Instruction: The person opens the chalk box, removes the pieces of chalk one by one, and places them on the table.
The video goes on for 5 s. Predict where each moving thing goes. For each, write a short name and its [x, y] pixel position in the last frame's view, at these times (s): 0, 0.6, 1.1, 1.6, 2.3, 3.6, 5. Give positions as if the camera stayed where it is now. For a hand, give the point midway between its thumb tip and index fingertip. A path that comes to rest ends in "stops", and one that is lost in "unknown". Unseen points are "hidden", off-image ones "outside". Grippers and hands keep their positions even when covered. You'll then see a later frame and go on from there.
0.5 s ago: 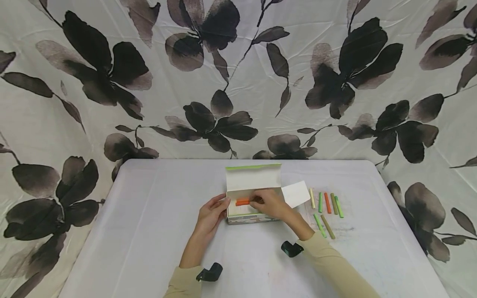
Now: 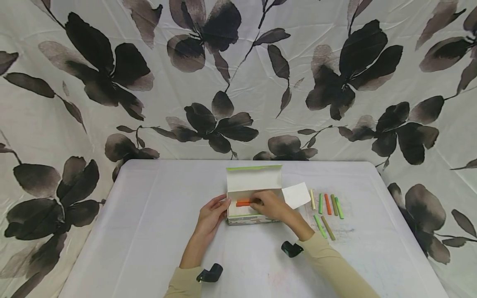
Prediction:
red-orange chalk stick: [244, 204] [244, 209] [242, 210] [250, 203] [269, 196] [317, 199] [334, 229]
right hand: [243, 203] [241, 206] [236, 207] [244, 204] [262, 197] [309, 199] [325, 228]

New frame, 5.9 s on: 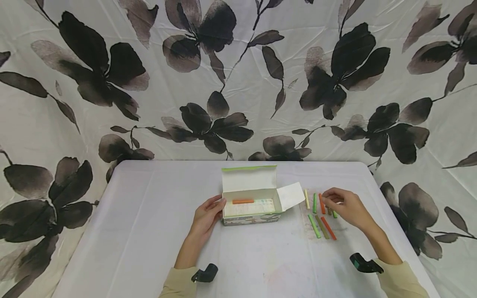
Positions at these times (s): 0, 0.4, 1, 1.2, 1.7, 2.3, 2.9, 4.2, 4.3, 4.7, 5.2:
orange chalk stick: [243, 201] [243, 201] [243, 201] [243, 201] [243, 201] [243, 201] [241, 207] [246, 207] [248, 206] [257, 200] [272, 194]
right hand: [314, 198] [305, 188] [274, 186] [265, 189] [248, 197] [239, 206] [239, 208] [242, 207] [244, 206] [251, 202] [264, 196]

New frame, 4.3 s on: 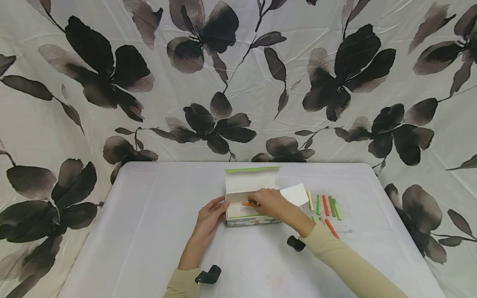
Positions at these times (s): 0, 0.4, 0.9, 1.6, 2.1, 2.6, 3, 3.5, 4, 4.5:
orange chalk stick: [249, 204] [258, 199] [272, 194] [300, 194] [321, 201] [334, 214] [341, 225] [339, 228] stops
right hand: [245, 205] [252, 201] [265, 195] [293, 194] [313, 202] [326, 211] [331, 222] [329, 226] [335, 215] [339, 205]

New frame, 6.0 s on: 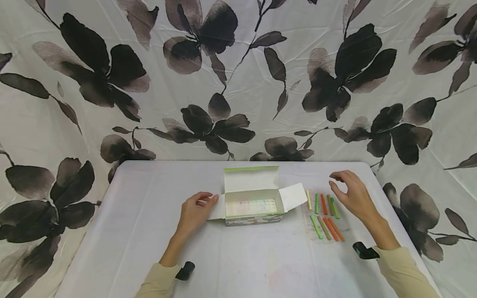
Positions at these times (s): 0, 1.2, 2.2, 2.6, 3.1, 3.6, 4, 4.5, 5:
red chalk stick: hidden hidden hidden hidden hidden [243, 211] [253, 199] [273, 203] [294, 207]
left hand: [209, 195] [219, 200] stops
right hand: [323, 180] [269, 189] [245, 211] [244, 215] [242, 215] [244, 205] [252, 190] [266, 188] [287, 191]

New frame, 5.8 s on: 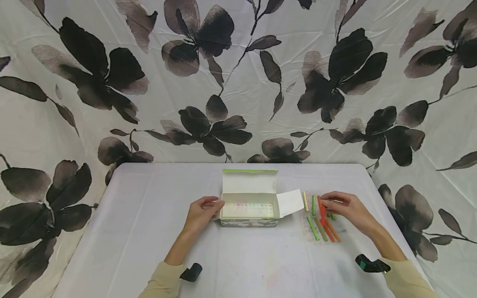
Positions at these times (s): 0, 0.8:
red chalk stick: [323, 215] [343, 230]
right hand: [314, 199] [327, 213]

